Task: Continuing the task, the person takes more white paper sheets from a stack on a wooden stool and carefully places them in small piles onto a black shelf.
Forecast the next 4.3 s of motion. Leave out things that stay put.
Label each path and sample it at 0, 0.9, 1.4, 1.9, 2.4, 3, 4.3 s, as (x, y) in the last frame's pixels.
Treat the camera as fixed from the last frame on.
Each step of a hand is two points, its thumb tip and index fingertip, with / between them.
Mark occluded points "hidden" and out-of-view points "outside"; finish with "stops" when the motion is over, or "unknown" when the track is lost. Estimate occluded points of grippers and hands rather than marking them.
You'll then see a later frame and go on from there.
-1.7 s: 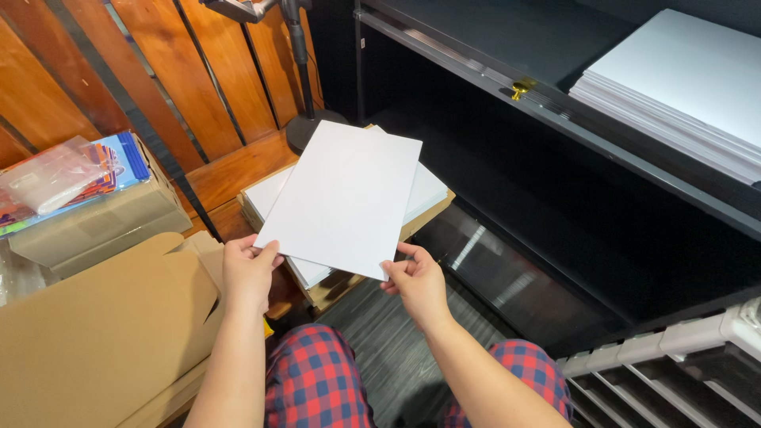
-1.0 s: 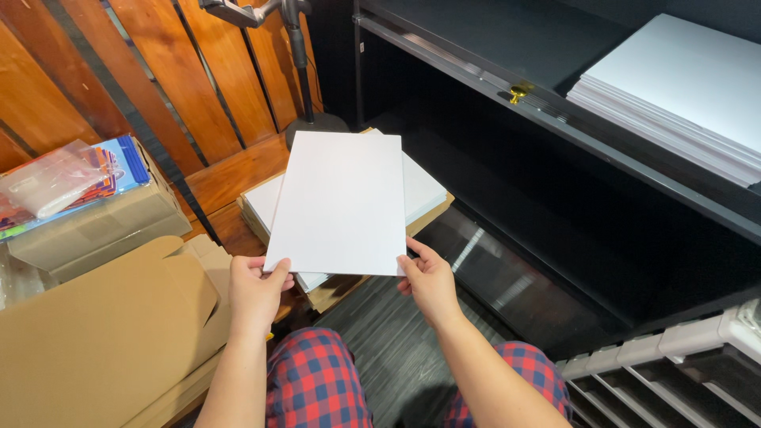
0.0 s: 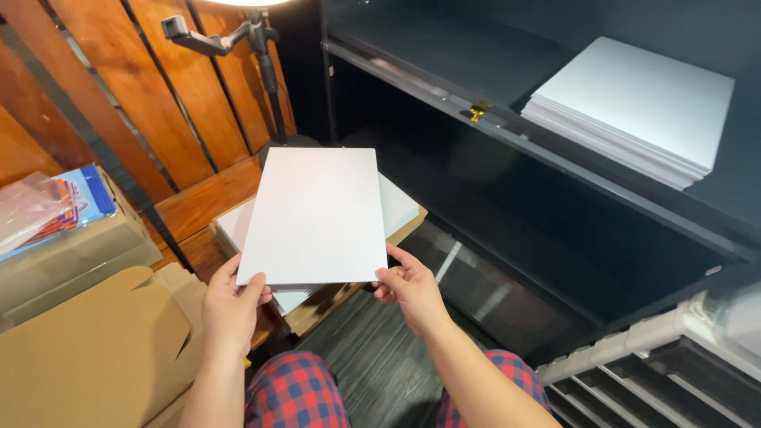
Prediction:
white paper sheet: (317, 212) (501, 68) (601, 95) (607, 108) (608, 110) (623, 105) (630, 90)
left hand: (259, 274)/(244, 255) (420, 114)/(407, 92) (515, 110)/(497, 92) (524, 120)/(508, 104) (505, 117)/(498, 104) (522, 112)/(511, 100) (534, 100)/(524, 96)
right hand: (380, 271)/(381, 244) (578, 152)/(588, 125) (669, 179)/(678, 161) (675, 191)/(684, 178) (670, 202)/(701, 183) (687, 190)/(702, 181) (695, 165)/(701, 155)

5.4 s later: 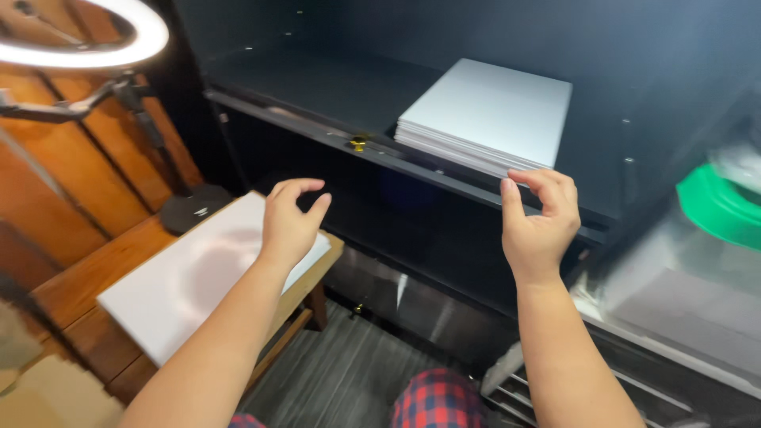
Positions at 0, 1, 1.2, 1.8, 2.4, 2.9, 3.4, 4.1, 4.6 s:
left hand: (324, 196)/(320, 184) (213, 278)/(200, 266) (212, 279)/(199, 266) (209, 280)/(197, 266) (211, 280)/(196, 266) (212, 280)/(197, 267) (211, 278)/(197, 264) (130, 289)/(107, 278) (128, 291)/(115, 285)
right hand: (507, 180)/(511, 174) (251, 274)/(255, 258) (228, 276)/(244, 253) (223, 278)/(241, 251) (227, 277)/(243, 251) stops

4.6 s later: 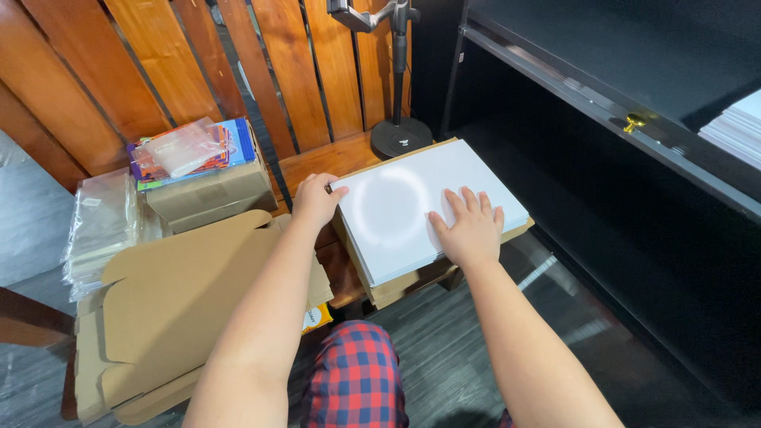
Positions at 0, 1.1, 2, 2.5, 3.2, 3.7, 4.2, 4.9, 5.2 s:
left hand: (345, 190)/(337, 181) (360, 223)/(357, 216) (366, 242)/(355, 221) (364, 246)/(354, 223) (370, 252)/(356, 238) (341, 182)/(334, 184) (340, 185)/(334, 175) (340, 185)/(334, 187) (348, 202)/(344, 206)
right hand: (432, 211)/(447, 194) (433, 211)/(448, 195) (389, 276)/(390, 242) (383, 270)/(386, 240) (389, 256)/(386, 242) (393, 256)/(411, 243) (388, 256)/(381, 267) (399, 274)/(400, 288) (427, 287)/(430, 300)

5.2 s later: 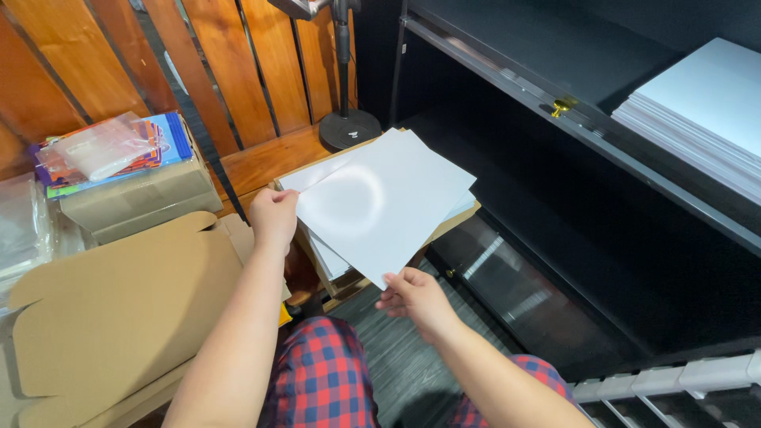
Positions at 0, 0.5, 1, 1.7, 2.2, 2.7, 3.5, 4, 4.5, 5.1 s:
white paper sheet: (383, 200) (403, 201) (419, 196) (419, 195) (410, 194) (407, 200) (509, 99) (737, 75) outside outside
left hand: (298, 197)/(293, 201) (325, 234)/(325, 234) (362, 248)/(345, 229) (363, 244)/(352, 223) (345, 239)/(339, 217) (356, 243)/(344, 215) (418, 180)/(407, 92) (584, 118)/(590, 62) (670, 98)/(672, 44) (679, 97)/(682, 47)
right hand: (384, 275)/(388, 287) (450, 264)/(449, 268) (483, 242)/(482, 238) (477, 246)/(481, 230) (469, 243)/(470, 228) (462, 248)/(469, 228) (568, 194)/(575, 153) outside outside outside

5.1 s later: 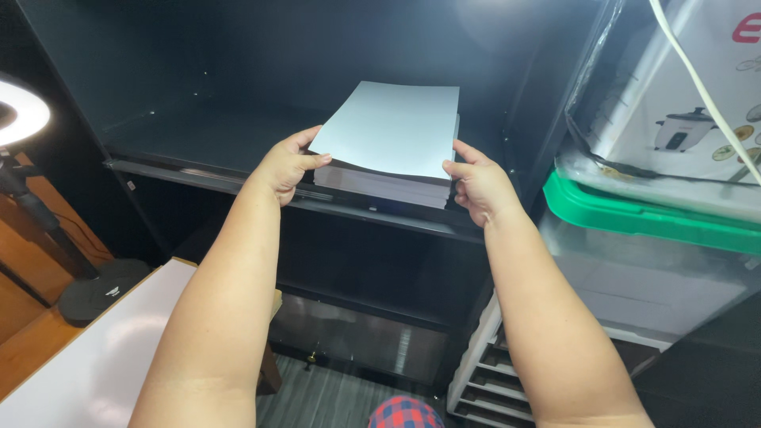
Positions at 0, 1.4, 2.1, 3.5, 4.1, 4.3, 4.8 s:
white paper sheet: (395, 125) (396, 141) (398, 140) (365, 149) stops
left hand: (340, 160)/(327, 125) (337, 167)/(321, 148) (326, 165)/(317, 153) (216, 286)/(212, 266) outside outside outside
right hand: (440, 164)/(450, 142) (446, 178)/(457, 158) (438, 185)/(445, 173) (426, 204)/(428, 194) (249, 337)/(246, 328) (216, 374)/(210, 362) (200, 401)/(190, 375)

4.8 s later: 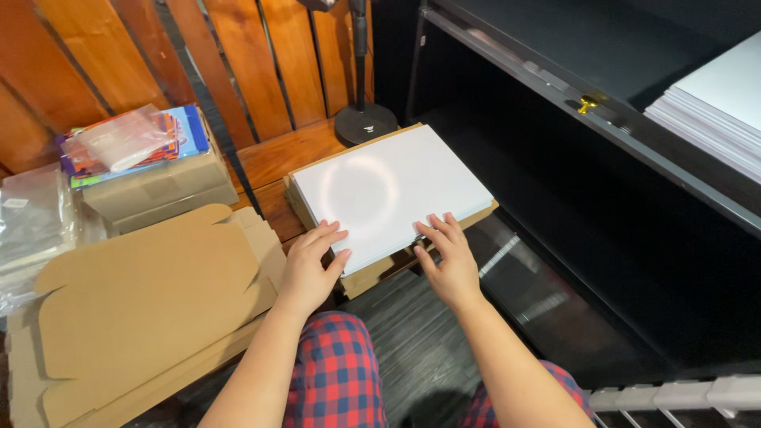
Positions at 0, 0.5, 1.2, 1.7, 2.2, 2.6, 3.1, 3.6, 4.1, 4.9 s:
white paper sheet: (391, 194) (391, 194) (393, 194) (392, 193) (392, 191) (391, 189) (391, 190) (390, 194) (404, 203) (428, 202)
left hand: (349, 254)/(346, 235) (349, 245)/(346, 237) (306, 188)/(295, 173) (309, 178)/(294, 163) (322, 219)/(320, 216) (335, 238)/(334, 237) (338, 238)/(334, 236) (325, 217)/(323, 220) (323, 218)/(319, 219) (365, 240)/(356, 225)
right hand: (417, 249)/(418, 226) (416, 250)/(417, 228) (415, 251)/(418, 226) (415, 249)/(418, 226) (411, 250)/(417, 226) (395, 252)/(399, 246) (350, 248)/(351, 261) (358, 259)/(362, 271) (425, 281)/(430, 287) (483, 257)/(492, 239)

